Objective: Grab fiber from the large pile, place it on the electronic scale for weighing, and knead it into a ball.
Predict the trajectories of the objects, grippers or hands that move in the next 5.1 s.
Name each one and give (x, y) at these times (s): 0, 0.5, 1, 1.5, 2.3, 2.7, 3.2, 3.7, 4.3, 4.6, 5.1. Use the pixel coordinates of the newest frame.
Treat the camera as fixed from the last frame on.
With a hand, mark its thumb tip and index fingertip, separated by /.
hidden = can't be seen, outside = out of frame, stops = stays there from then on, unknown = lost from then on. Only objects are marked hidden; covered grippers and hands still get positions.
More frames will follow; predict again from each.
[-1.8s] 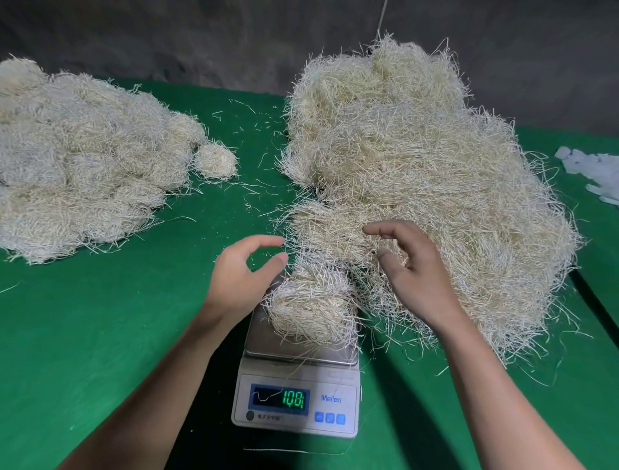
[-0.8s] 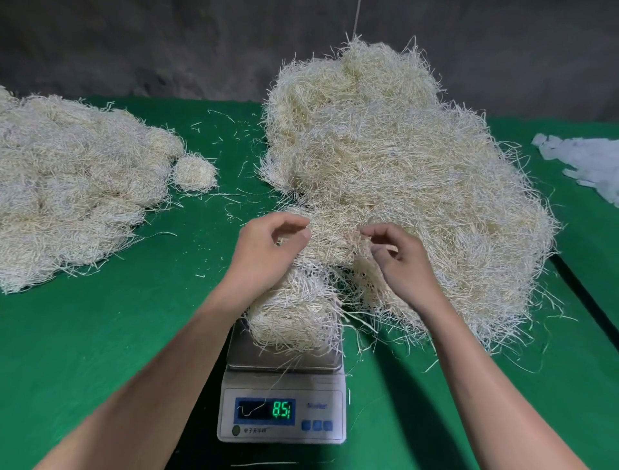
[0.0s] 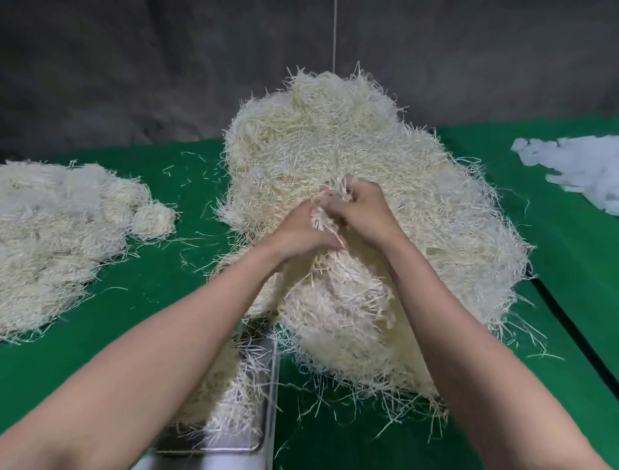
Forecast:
small tuft of pale fiber: (331, 215) (321, 233) (297, 219) (296, 213) (297, 237) (269, 197) (173, 147) (213, 229) (179, 311) (202, 362) hidden
left hand: (342, 251)/(334, 206) (312, 212)/(315, 209) (286, 189)/(287, 185) (266, 174)/(259, 168) (277, 268)/(286, 242) (273, 167)/(274, 174) (195, 146)/(206, 141) (219, 257)/(225, 203) (170, 331)/(161, 307) (166, 385)/(192, 373) (188, 374)/(204, 373)
right hand: (320, 205)/(320, 194) (324, 255)/(334, 225) (321, 232)/(324, 219) (358, 278)/(360, 258) (294, 235)/(292, 236) (315, 246)/(311, 243) (342, 266)/(337, 252) (162, 265)/(175, 179) (197, 322)/(185, 305) (244, 369)/(228, 357) (206, 381)/(195, 342)

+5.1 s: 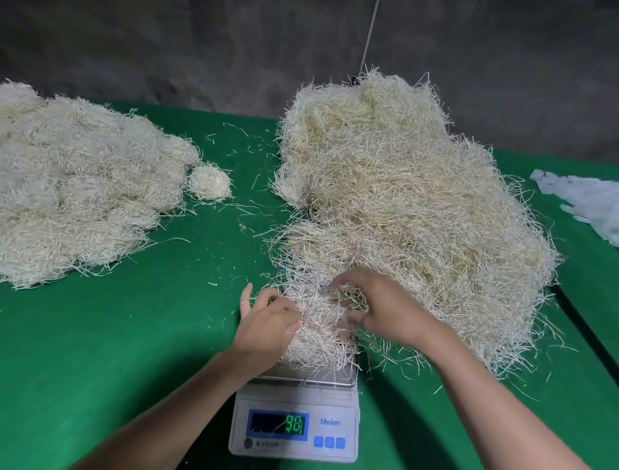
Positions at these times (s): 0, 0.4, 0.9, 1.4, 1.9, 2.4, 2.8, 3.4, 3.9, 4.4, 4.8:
pale fiber bundle: (317, 334) (315, 326) (303, 328) (308, 336) (308, 336) (308, 336) (308, 336) (284, 257) (280, 191) (321, 209) (325, 220)
left hand: (298, 315)/(304, 318) (303, 322)/(302, 285) (288, 258)/(294, 244) (293, 242)/(298, 240) (297, 247)/(303, 247) (302, 252)/(306, 251) (296, 257)/(302, 249) (299, 247)/(295, 234) (287, 178)/(249, 173) (328, 222)/(307, 191) (309, 218)/(316, 217)
right hand: (336, 317)/(326, 284) (323, 292)/(309, 257) (320, 328)/(305, 293) (320, 291)/(303, 261) (316, 293)/(300, 264) (315, 293)/(301, 262) (300, 372)/(286, 279) (298, 271)/(279, 217) (295, 261)/(311, 217) (329, 169)/(342, 189) (328, 185)/(325, 209)

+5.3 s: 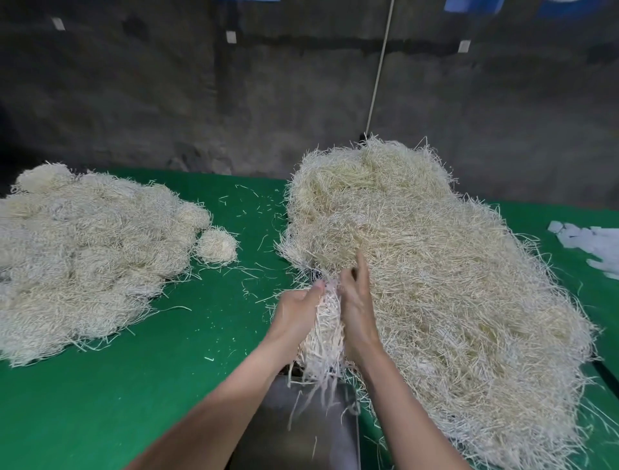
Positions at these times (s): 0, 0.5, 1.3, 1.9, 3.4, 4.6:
pale fiber bundle: (324, 329) (323, 301) (328, 330) (318, 311) (326, 309) (338, 318)
left hand: (323, 277)/(325, 294) (316, 270)/(325, 286) (306, 286)/(317, 307) (310, 274)/(324, 291) (321, 283)/(329, 297) (318, 277)/(328, 282)
right hand: (331, 268)/(341, 246) (332, 289)/(321, 303) (340, 308)/(334, 300) (324, 302)/(320, 312) (324, 292)/(322, 301) (357, 282)/(367, 301)

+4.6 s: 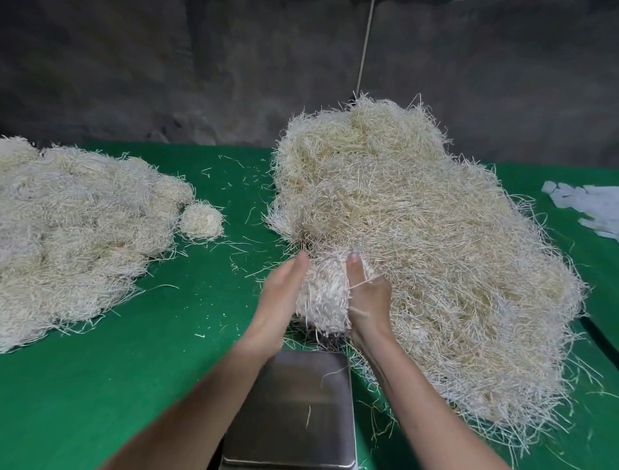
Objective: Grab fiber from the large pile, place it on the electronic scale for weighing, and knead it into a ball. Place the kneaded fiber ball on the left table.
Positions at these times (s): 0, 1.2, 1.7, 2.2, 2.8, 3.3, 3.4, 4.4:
pale fiber bundle: (327, 291) (165, 251) (129, 253) (141, 258) (180, 249) (180, 249) (180, 249) hidden
pale fiber bundle: hidden hidden hidden hidden hidden (444, 254) (457, 245) (408, 194)
left hand: (305, 248)/(317, 254) (176, 268)/(150, 267) (136, 268)/(110, 254) (147, 296)/(151, 284) (275, 269)/(279, 265) (426, 268)/(426, 244) (467, 273)/(432, 211) (430, 183)/(381, 181)
right hand: (348, 251)/(359, 271) (240, 289)/(249, 274) (272, 321)/(278, 301) (257, 316)/(265, 310) (390, 310)/(387, 264) (457, 267)/(473, 237) (465, 235)/(484, 208) (423, 298)/(425, 257)

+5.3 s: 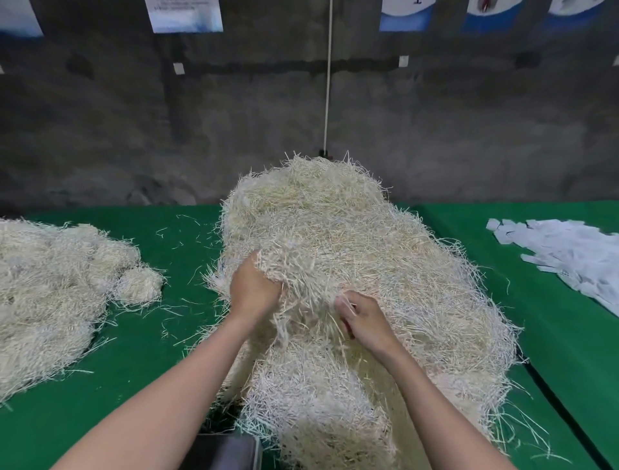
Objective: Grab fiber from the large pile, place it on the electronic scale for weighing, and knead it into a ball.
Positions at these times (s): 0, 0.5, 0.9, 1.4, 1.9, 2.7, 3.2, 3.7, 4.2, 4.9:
pale fiber bundle: (295, 276) (285, 274) (287, 267) (261, 243) (277, 229) (298, 319) (281, 249) (265, 221) (265, 225) (257, 251)
left hand: (267, 287)/(264, 257) (261, 288)/(236, 276) (286, 253)/(278, 251) (257, 233)/(253, 227) (250, 226)/(253, 218) (276, 314)/(297, 278) (268, 239)/(275, 237) (245, 214)/(245, 210) (235, 218)/(239, 210) (243, 248)/(250, 238)
right hand: (333, 302)/(332, 316) (333, 320)/(337, 344) (294, 301)/(289, 301) (318, 351)/(329, 341) (294, 273)/(297, 260) (344, 275)/(340, 279) (298, 279)/(296, 279) (339, 328)/(345, 325) (297, 292)/(309, 237) (314, 292)/(316, 310)

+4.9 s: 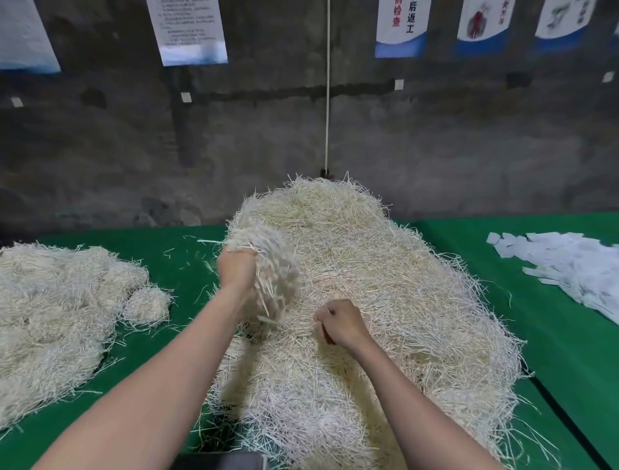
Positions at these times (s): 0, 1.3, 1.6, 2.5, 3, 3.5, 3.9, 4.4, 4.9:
pale fiber bundle: (263, 269) (152, 403) outside outside outside outside outside outside outside
left hand: (249, 267)/(256, 258) (165, 357)/(158, 332) (188, 441)/(169, 400) outside/(176, 458) outside/(126, 461) (119, 459)/(130, 455) (122, 457)/(134, 453) (122, 453)/(134, 434) (128, 465)/(142, 448)
right hand: (318, 308)/(320, 326) (157, 388)/(195, 326) outside/(200, 402) outside/(196, 454) outside/(161, 453) outside/(161, 463) outside/(163, 460) outside/(180, 436) outside/(180, 440)

